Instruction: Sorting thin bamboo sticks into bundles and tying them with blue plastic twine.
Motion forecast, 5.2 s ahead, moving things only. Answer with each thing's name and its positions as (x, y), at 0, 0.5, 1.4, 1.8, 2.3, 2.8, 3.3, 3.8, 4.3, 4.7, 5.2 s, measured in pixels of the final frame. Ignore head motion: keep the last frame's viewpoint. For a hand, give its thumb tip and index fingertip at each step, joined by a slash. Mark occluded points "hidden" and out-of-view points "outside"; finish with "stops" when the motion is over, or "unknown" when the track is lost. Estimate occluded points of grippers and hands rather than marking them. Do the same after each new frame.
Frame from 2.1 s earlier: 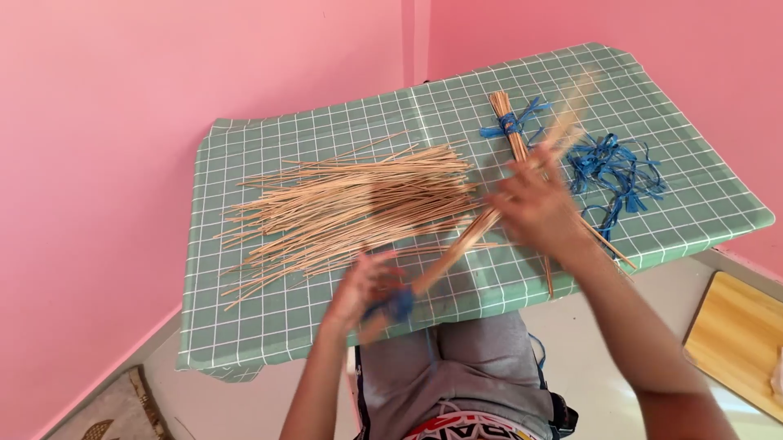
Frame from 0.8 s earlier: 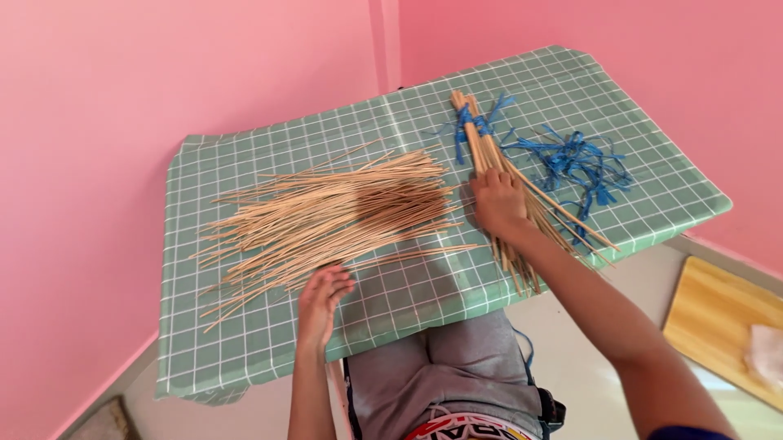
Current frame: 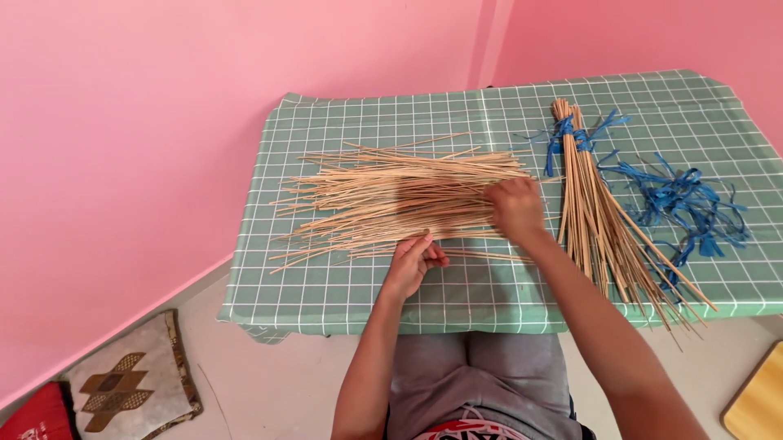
left hand: (427, 233)/(432, 255) (420, 220)/(431, 210) (410, 227)/(422, 227) (398, 225)/(417, 229) (400, 226)/(420, 233) (413, 229)/(426, 220) (409, 228)/(420, 215) (395, 225)/(412, 225) (403, 225)/(419, 229) (409, 228)/(423, 237) (413, 228)/(426, 235)
right hand: (494, 200)/(487, 198) (476, 217)/(464, 216) (536, 228)/(547, 221) (541, 215)/(538, 205) (513, 215)/(508, 214) (518, 210)/(514, 207) (480, 226)/(473, 224) (508, 235)/(557, 218) (518, 240)/(543, 231) (517, 241)/(543, 233) (516, 243)/(545, 224)

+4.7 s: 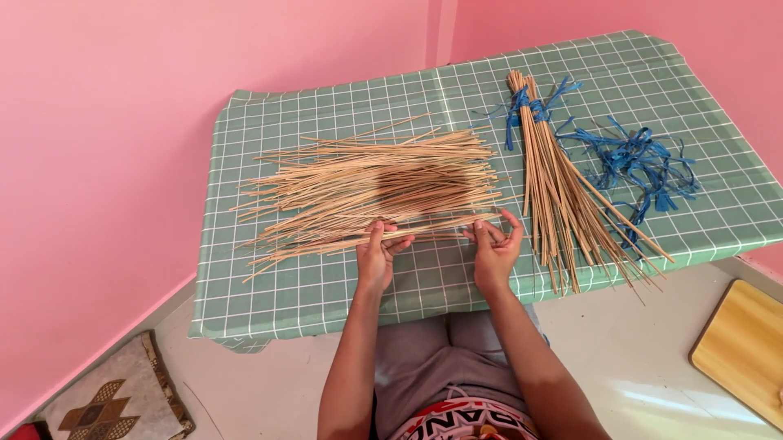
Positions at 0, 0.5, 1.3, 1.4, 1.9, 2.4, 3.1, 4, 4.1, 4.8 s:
left hand: (375, 224)/(391, 230) (379, 222)/(393, 229) (388, 226)/(394, 226) (388, 227)/(393, 229) (384, 226)/(397, 244) (370, 223)/(387, 241) (360, 221)/(379, 238) (363, 220)/(381, 240) (365, 220)/(382, 240) (380, 222)/(399, 220)
right hand: (482, 223)/(506, 212) (482, 225)/(507, 203) (470, 230)/(501, 202) (477, 227)/(505, 202) (480, 227)/(491, 222) (487, 213)/(492, 209) (468, 236)/(471, 226) (470, 217)/(466, 216) (471, 206)/(467, 207) (410, 223)/(409, 228)

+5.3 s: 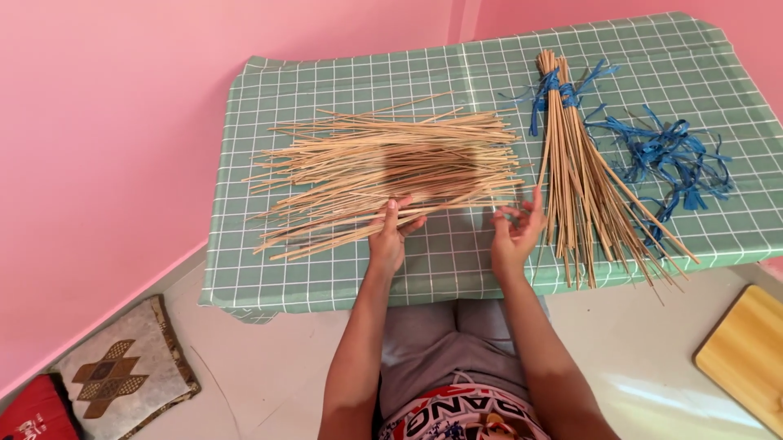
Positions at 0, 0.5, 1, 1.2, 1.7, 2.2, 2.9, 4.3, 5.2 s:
left hand: (387, 201)/(408, 199) (393, 203)/(412, 210) (393, 202)/(411, 210) (396, 203)/(413, 210) (413, 209)/(424, 213) (422, 216)/(428, 215) (398, 204)/(425, 218) (388, 208)/(412, 196) (377, 206)/(414, 211)
right hand: (496, 211)/(539, 188) (501, 209)/(541, 192) (499, 210)/(522, 193) (493, 213)/(512, 193) (486, 211)/(509, 196) (495, 210)/(512, 194) (489, 212)/(489, 206) (434, 199)/(427, 205) (504, 214)/(555, 189)

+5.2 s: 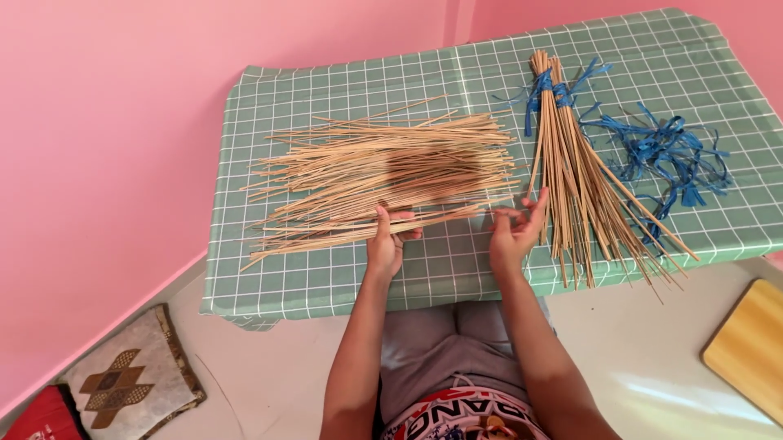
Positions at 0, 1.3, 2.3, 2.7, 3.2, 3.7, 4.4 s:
left hand: (374, 209)/(412, 214) (377, 209)/(414, 217) (377, 208)/(414, 221) (379, 206)/(414, 221) (378, 208)/(415, 217) (380, 208)/(413, 209) (395, 211)/(416, 208)
right hand: (502, 215)/(552, 190) (496, 224)/(525, 189) (492, 182)/(484, 172) (474, 198)/(466, 188) (480, 175)/(483, 177) (494, 166)/(492, 170) (445, 213)/(445, 215)

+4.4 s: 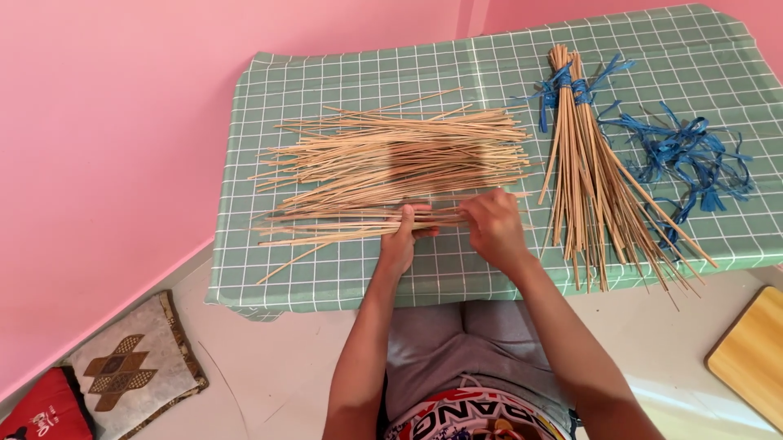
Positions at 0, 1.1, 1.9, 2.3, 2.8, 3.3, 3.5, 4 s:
left hand: (406, 205)/(428, 203) (400, 203)/(422, 210) (409, 204)/(421, 195) (399, 202)/(419, 206) (421, 210)/(432, 211) (426, 213)/(436, 213) (426, 213)/(436, 216) (404, 205)/(424, 221)
right hand: (459, 209)/(458, 211) (499, 206)/(499, 196) (490, 204)/(492, 199) (526, 200)/(499, 185) (531, 191)/(480, 174) (537, 200)/(493, 206) (531, 199)/(495, 209) (514, 202)/(485, 214)

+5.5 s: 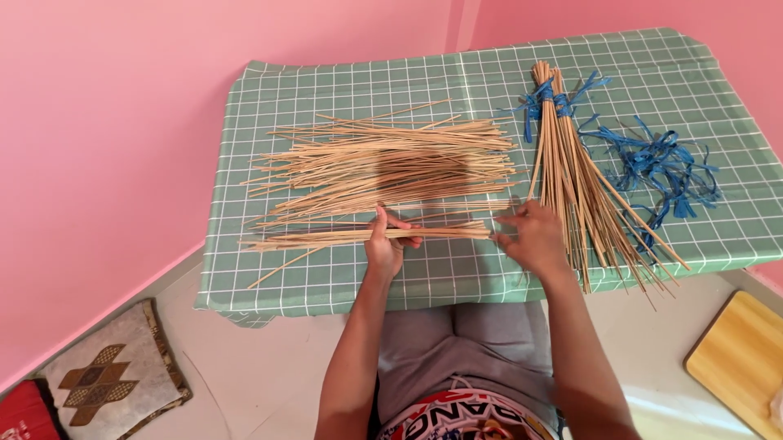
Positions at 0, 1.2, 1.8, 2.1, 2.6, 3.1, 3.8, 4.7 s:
left hand: (373, 209)/(404, 228) (384, 209)/(412, 203) (375, 211)/(408, 211) (373, 209)/(407, 212) (377, 211)/(411, 213) (376, 211)/(411, 213) (384, 210)/(417, 208) (391, 208)/(414, 207)
right hand: (496, 238)/(498, 223) (504, 197)/(502, 199) (494, 208)/(491, 200) (488, 212)/(481, 206) (487, 206)/(488, 205) (506, 190)/(504, 191) (570, 177)/(561, 171) (508, 199)/(510, 182)

